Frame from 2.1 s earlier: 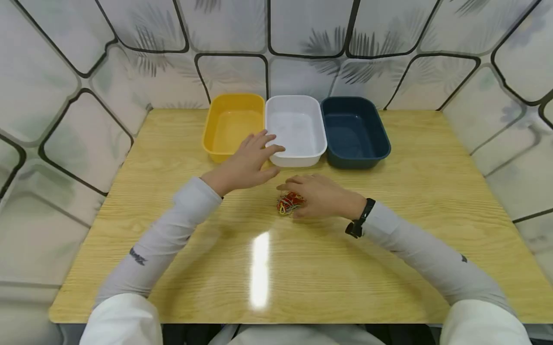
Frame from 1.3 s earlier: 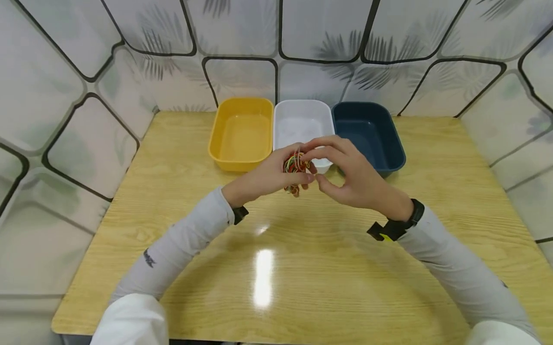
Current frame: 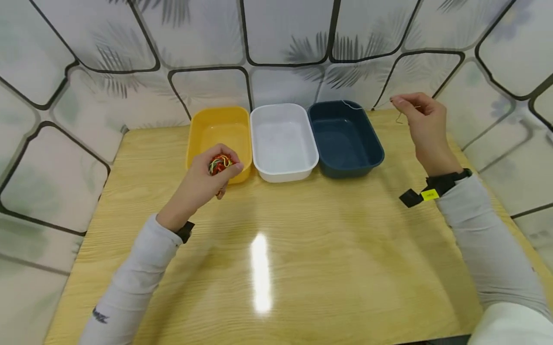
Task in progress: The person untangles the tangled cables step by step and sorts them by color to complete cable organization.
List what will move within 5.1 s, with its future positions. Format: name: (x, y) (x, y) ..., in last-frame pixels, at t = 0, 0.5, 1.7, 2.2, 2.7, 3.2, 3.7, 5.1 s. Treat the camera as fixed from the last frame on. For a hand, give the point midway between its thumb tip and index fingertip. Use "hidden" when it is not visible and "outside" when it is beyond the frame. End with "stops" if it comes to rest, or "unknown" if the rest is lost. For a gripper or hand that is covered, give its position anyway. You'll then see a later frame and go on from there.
tangled bundle of colored cables: (220, 165) (251, 185) (264, 168) (267, 173) (271, 176) (258, 175) (244, 174) (229, 173)
thin gray cable: (373, 110) (345, 131) (333, 130) stops
left hand: (242, 164) (267, 163) (275, 163) (287, 167) (292, 165) (281, 174) (269, 173) (251, 176)
right hand: (393, 101) (356, 139) (288, 159) (281, 169) (283, 170) (298, 158) (324, 139) unknown

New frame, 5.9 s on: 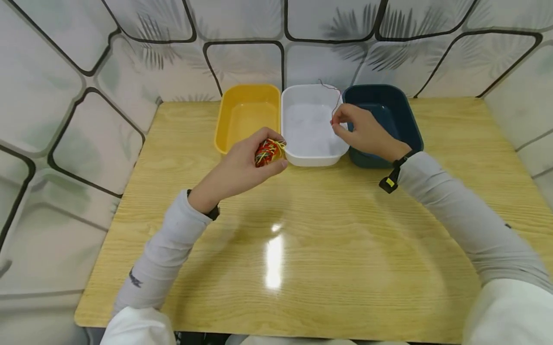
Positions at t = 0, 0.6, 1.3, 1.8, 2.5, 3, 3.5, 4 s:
tangled bundle of colored cables: (269, 152) (285, 159) (285, 153) (291, 157) (288, 161) (275, 159) stops
thin red cable: (338, 100) (326, 120) (328, 128) stops
thin yellow cable: hidden hidden hidden hidden (311, 152) (315, 142) (321, 146) (316, 157)
left hand: (285, 153) (302, 162) (302, 155) (310, 163) (303, 168) (293, 164) stops
right hand: (334, 125) (314, 149) (319, 142) (311, 156) (320, 153) (336, 136) (343, 134) (333, 151)

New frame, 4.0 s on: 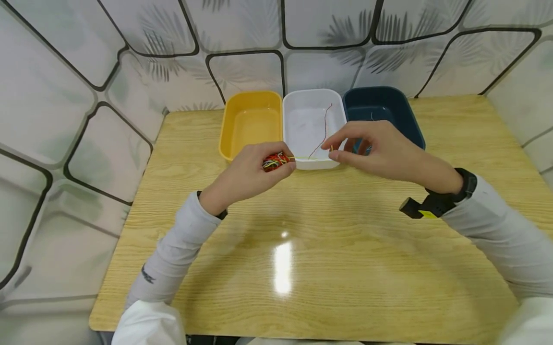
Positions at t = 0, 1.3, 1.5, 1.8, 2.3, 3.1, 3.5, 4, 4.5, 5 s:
tangled bundle of colored cables: (276, 161) (271, 169) (258, 166) (253, 165) (255, 162) (255, 162) (256, 162) (268, 163) (283, 173) (285, 176)
thin yellow cable: (314, 159) (333, 145) (348, 128) (350, 110) (288, 106) (253, 135) (255, 136) (249, 137) stops
left hand: (294, 166) (289, 172) (276, 169) (270, 168) (274, 166) (273, 165) (275, 166) (286, 165) (301, 169) (303, 181)
right hand: (330, 153) (376, 129) (399, 111) (408, 99) (326, 96) (271, 141) (276, 139) (302, 144) (294, 169) (306, 169)

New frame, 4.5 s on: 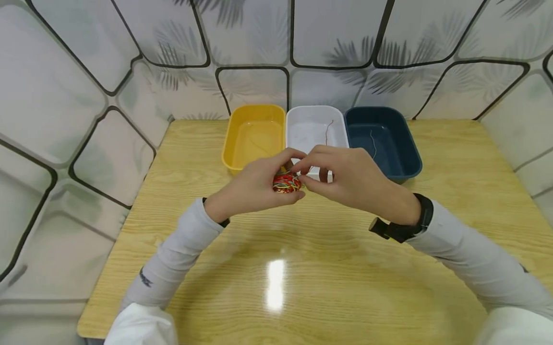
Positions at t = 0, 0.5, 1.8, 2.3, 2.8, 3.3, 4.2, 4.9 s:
tangled bundle of colored cables: (287, 181) (289, 184) (283, 178) (286, 178) (292, 179) (291, 175) (299, 193) (294, 200)
thin gray cable: hidden hidden (333, 165) (342, 163) (353, 158) (351, 157) (325, 182) (344, 185)
left hand: (305, 178) (306, 190) (299, 184) (302, 184) (308, 183) (302, 178) (317, 190) (305, 203)
right hand: (298, 178) (310, 178) (361, 161) (377, 154) (395, 147) (388, 141) (341, 188) (372, 189)

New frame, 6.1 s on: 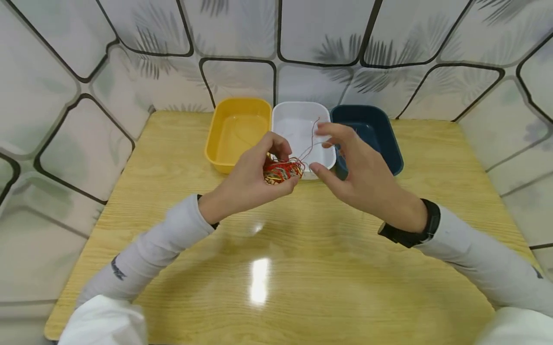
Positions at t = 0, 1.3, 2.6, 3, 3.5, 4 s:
thin gray cable: (314, 145) (372, 215) (335, 194) (344, 210) hidden hidden
left hand: (293, 167) (286, 152) (303, 161) (305, 162) (307, 165) (303, 172)
right hand: (313, 154) (314, 169) (310, 174) (300, 179) (311, 185) (327, 187)

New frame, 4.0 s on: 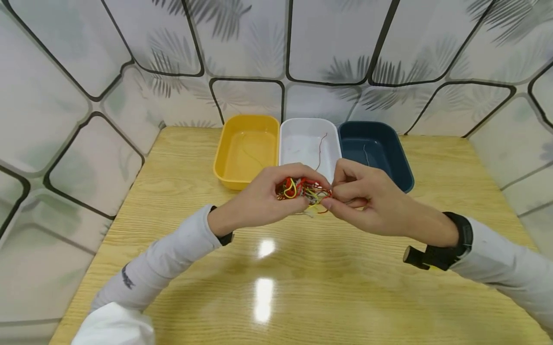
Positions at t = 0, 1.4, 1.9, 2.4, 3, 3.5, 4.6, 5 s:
tangled bundle of colored cables: (302, 191) (299, 197) (295, 204) (267, 182) (281, 181) (286, 174) (304, 179) (299, 182)
thin gray cable: hidden (341, 205) (339, 206) (353, 175) (363, 153) (366, 158) hidden hidden
left hand: (316, 194) (314, 205) (310, 212) (284, 191) (290, 183) (298, 175) (318, 169) (323, 179)
right hand: (340, 210) (377, 211) (377, 211) unknown

